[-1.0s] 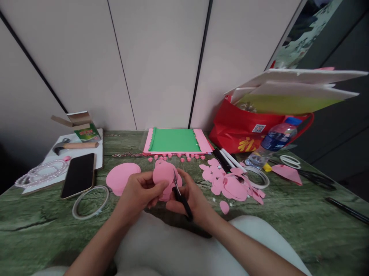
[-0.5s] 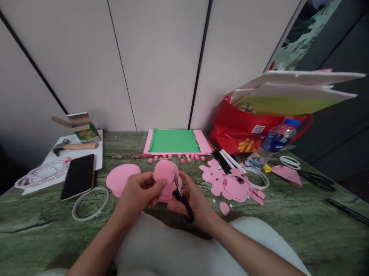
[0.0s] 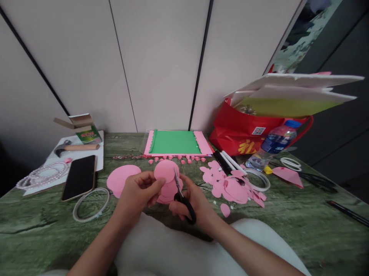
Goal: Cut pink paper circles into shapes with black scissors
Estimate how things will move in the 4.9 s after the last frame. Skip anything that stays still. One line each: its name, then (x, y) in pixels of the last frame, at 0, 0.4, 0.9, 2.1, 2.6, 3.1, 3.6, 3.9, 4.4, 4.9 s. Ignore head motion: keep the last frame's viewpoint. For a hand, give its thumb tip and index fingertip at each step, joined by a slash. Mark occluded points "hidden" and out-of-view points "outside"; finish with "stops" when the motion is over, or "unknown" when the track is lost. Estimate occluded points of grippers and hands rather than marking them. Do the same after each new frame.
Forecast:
left hand: (167, 180)/(160, 188) (167, 175)/(163, 182) (172, 184)/(164, 194) (168, 179)/(160, 188) (167, 176)/(162, 189) (172, 182)/(164, 199) (171, 181)/(163, 197) (167, 178)/(160, 196) (169, 178)/(164, 194) (174, 183)/(167, 201)
right hand: (166, 207)/(173, 175) (163, 210)/(169, 184) (164, 216)/(171, 181) (167, 209)/(170, 180) (166, 210)/(173, 178) (166, 213)/(170, 178) (166, 211)/(171, 176) (167, 208)/(173, 176) (166, 207)/(171, 178) (167, 214)/(172, 174)

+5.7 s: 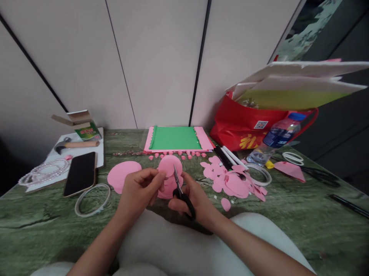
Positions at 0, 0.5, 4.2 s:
black-handled scissors: (179, 192) (179, 193) (215, 169)
pink paper circle with spiral cut: (170, 168) (171, 169) (170, 185)
left hand: (165, 174)/(163, 188) (163, 172)/(163, 181) (129, 181)/(129, 178)
right hand: (165, 206)/(171, 179) (164, 208)/(168, 183) (198, 167)/(198, 167)

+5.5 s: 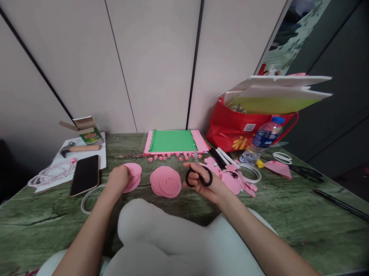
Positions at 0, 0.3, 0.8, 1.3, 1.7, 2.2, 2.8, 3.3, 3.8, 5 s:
black-handled scissors: (198, 172) (197, 172) (197, 175) (190, 179) (195, 178) (204, 173) (199, 175) (197, 177) (195, 180) (205, 166)
plain pink paper circle: (132, 172) (132, 172) (132, 155) (165, 165) (178, 174) (175, 173) (178, 185) (177, 183) (172, 178) (165, 169)
left hand: (130, 176)/(129, 179) (128, 176)/(128, 180) (129, 158)/(128, 158) (157, 178)/(168, 156) (162, 184)/(182, 165) (161, 182)/(178, 164) (169, 183)/(176, 159) (168, 182)/(177, 160) (163, 180)/(176, 158) (153, 169)/(159, 162)
right hand: (191, 164)/(184, 165) (189, 170)/(181, 164) (189, 178)/(179, 160) (183, 188)/(170, 167) (189, 182)/(174, 160) (210, 171)/(182, 153) (202, 178)/(179, 156) unknown

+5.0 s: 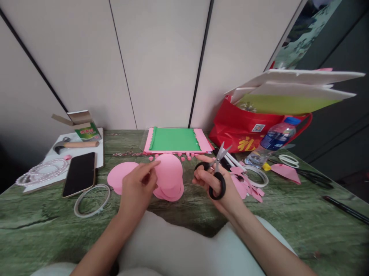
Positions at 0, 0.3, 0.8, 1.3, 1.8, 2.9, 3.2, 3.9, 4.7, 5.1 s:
black-handled scissors: (214, 170) (193, 185) (185, 186) (188, 182) (194, 174) (184, 194) stops
pink paper circle with spiral cut: (172, 188) (172, 188) (171, 185) (172, 182) (175, 172) (170, 176) stops
plain pink paper circle: (168, 171) (158, 161) (153, 161) (149, 162) (164, 166) (165, 171) stops
left hand: (155, 171)/(161, 163) (153, 167)/(145, 153) (154, 168)/(153, 167) (150, 168)/(153, 164) (169, 176)/(171, 179) (165, 174)/(163, 184) (165, 176)/(163, 186) (166, 175)/(164, 185) stops
right hand: (201, 172)/(199, 158) (180, 187)/(183, 180) (181, 189)/(176, 182) (176, 186)/(181, 180) (180, 176)/(184, 170) (176, 209)/(176, 203) stops

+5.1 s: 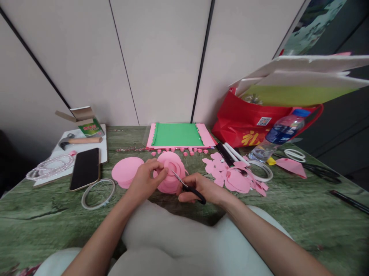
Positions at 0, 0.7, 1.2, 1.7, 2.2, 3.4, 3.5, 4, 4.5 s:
black-handled scissors: (188, 187) (190, 182) (193, 174) (194, 174) (189, 174) (196, 167) (198, 166) (211, 169) (191, 173)
pink paper circle with spiral cut: (171, 169) (172, 168) (169, 173) (181, 175) (173, 176) (173, 184) stops
plain pink paper circle: (169, 164) (170, 165) (163, 167) (148, 150) (146, 153) (171, 164) (169, 164) (163, 159) (157, 156)
left hand: (168, 169)/(167, 177) (167, 168)/(165, 176) (163, 171)/(163, 163) (141, 151)/(137, 140) (143, 155)/(139, 153) (174, 172)/(172, 168) (172, 170)/(170, 167) (170, 168)/(169, 170) (167, 165)/(165, 160)
right hand: (179, 202)/(180, 198) (179, 193)/(184, 192) (180, 178)/(183, 178) (185, 175)/(190, 172) (179, 176)/(184, 172) (182, 170)/(187, 163) (184, 168)/(190, 161) (202, 153)/(199, 161) (176, 177)/(180, 168)

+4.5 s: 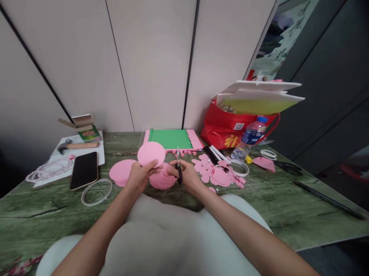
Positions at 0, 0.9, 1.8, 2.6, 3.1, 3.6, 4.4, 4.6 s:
black-handled scissors: (179, 168) (189, 161) (176, 175) (175, 175) stops
plain pink paper circle: (151, 155) (170, 156) (158, 157) stops
left hand: (160, 162)/(158, 159) (155, 153)/(160, 160) (165, 164)/(163, 170) (166, 164)/(163, 175) stops
right hand: (166, 170)/(170, 165) (178, 161)/(180, 159) (165, 182)/(168, 177) (163, 182)/(166, 179) (163, 176)/(168, 178) (165, 177)/(169, 178) (166, 176)/(170, 177) (163, 175)/(168, 178)

